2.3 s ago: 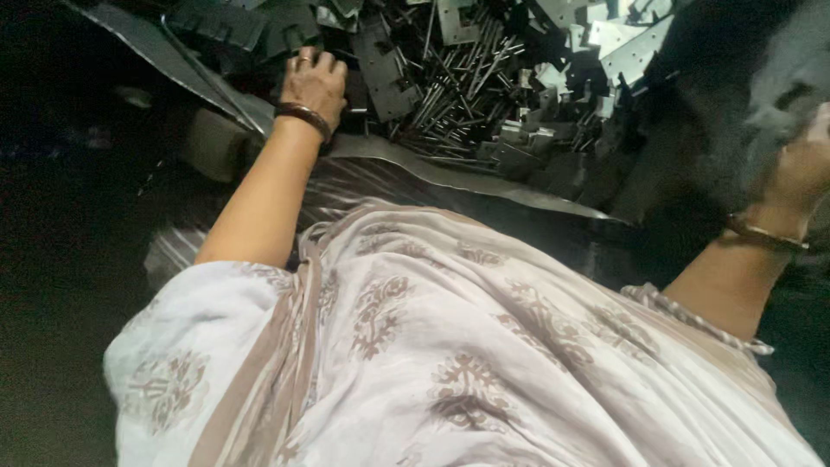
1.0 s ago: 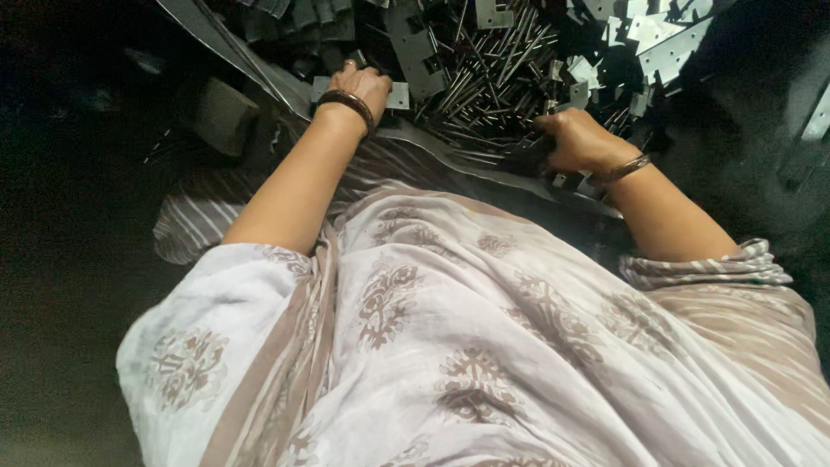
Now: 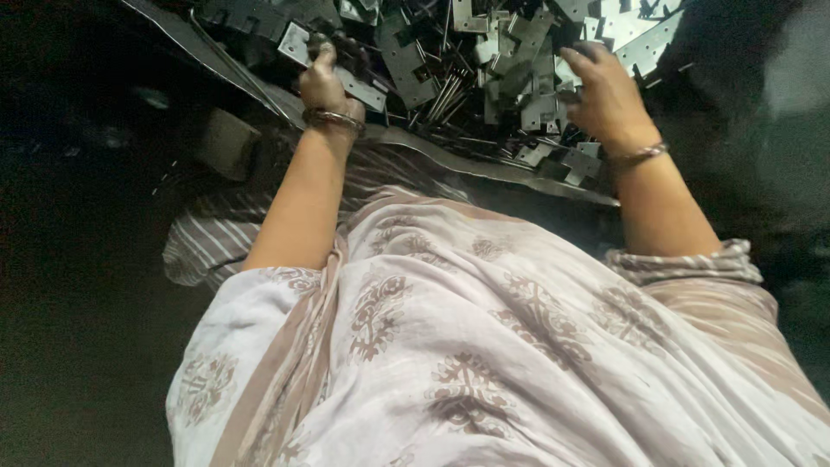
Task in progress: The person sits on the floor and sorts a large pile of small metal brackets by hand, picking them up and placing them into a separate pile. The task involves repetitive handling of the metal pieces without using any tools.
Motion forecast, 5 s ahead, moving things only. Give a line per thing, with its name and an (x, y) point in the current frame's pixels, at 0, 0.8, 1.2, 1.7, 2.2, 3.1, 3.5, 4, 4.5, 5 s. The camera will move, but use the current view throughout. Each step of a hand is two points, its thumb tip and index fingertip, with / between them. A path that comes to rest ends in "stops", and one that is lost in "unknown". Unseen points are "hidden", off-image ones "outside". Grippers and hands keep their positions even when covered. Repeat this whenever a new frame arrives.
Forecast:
notched steel hinge leaf: (332, 67) (386, 92) (446, 100) (627, 93) (816, 85) hidden hidden hidden hidden hidden
notched steel hinge leaf: hidden (526, 44) (463, 107) (636, 100) (827, 93) hidden hidden hidden hidden hidden
notched steel hinge leaf: hidden hidden hidden (386, 28) (361, 52) (394, 49) (416, 85) (697, 72) (794, 92) (794, 92)
notched steel hinge leaf: hidden hidden hidden hidden (520, 52) (570, 92) (468, 89) (700, 83) (806, 102) (806, 102)
notched steel hinge leaf: hidden hidden hidden hidden hidden hidden hidden hidden (409, 59) (412, 2)
left hand: (337, 47)/(348, 57) (398, 79)/(411, 63) (451, 68)/(482, 72) (414, 63)/(355, 0) (368, 76)/(355, 46) (419, 53)/(421, 41) (428, 50)/(446, 38) (391, 50)/outside (411, 82)/(400, 61) (424, 49)/outside
right hand: (563, 102)/(565, 52) (524, 37)/(522, 22) (464, 128)/(452, 72) outside (531, 68)/(559, 29) (628, 51)/(648, 29) (527, 71)/(528, 24) (702, 84)/(707, 46) (687, 78)/(716, 36) (538, 130)/(517, 92)

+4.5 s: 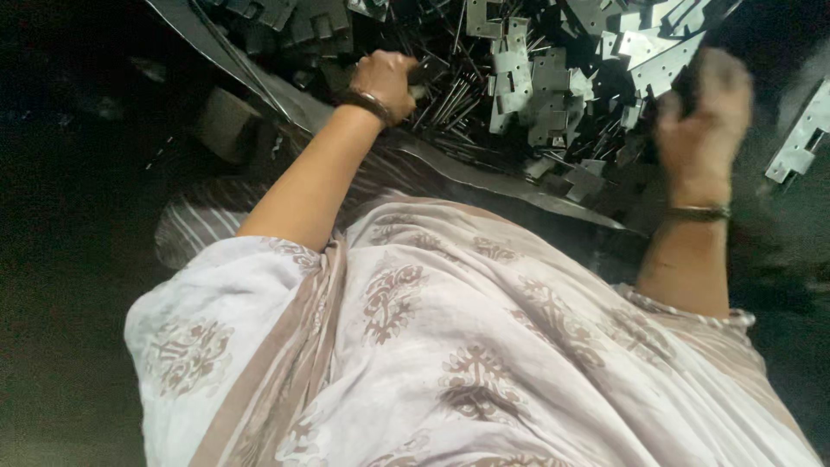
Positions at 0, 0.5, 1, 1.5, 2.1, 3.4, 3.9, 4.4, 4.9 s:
notched steel hinge leaf: (412, 70) (421, 15) outside (486, 84) outside hidden hidden hidden hidden
notched steel hinge leaf: hidden (534, 113) (610, 58) (508, 110) outside hidden hidden hidden hidden
notched steel hinge leaf: hidden hidden hidden hidden hidden (420, 3) (378, 63) (436, 84) (517, 54)
notched steel hinge leaf: hidden hidden hidden hidden hidden (571, 99) (510, 95) (452, 90) (533, 51)
left hand: (413, 92)/(404, 71) (430, 61)/(431, 5) (424, 23)/(425, 13) (507, 79)/(511, 77) (336, 30)/(330, 19) (427, 29)/(432, 30) (389, 43)/(396, 40) (446, 49)/(475, 51) (344, 44)/outside
right hand: (671, 112)/(699, 76) (531, 148)/(514, 110) (611, 64)/(617, 44) (514, 138)/(499, 81) (808, 160)/outside (602, 61)/(607, 53) (514, 116)/(504, 79) (470, 114)/(460, 51) (545, 74)/(535, 41)

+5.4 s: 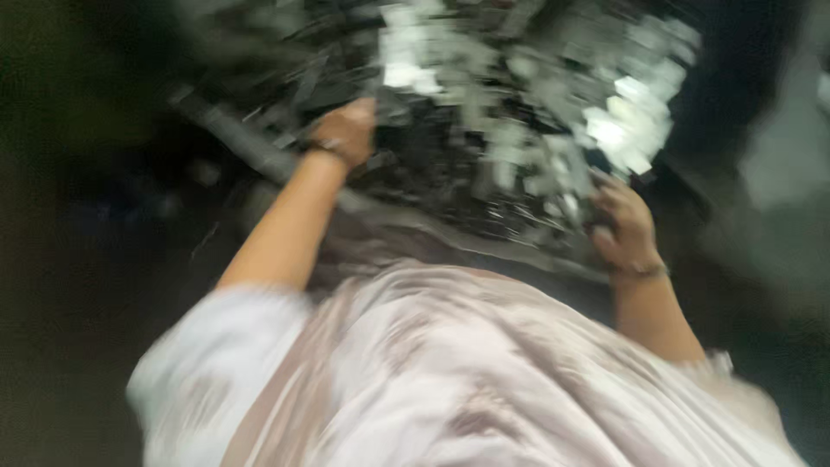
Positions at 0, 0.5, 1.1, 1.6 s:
notched steel hinge leaf: hidden (427, 163) (410, 128) (446, 118)
left hand: (363, 132)/(369, 97) (439, 177)/(422, 160) (419, 142)/(427, 125) (427, 129)/(446, 110)

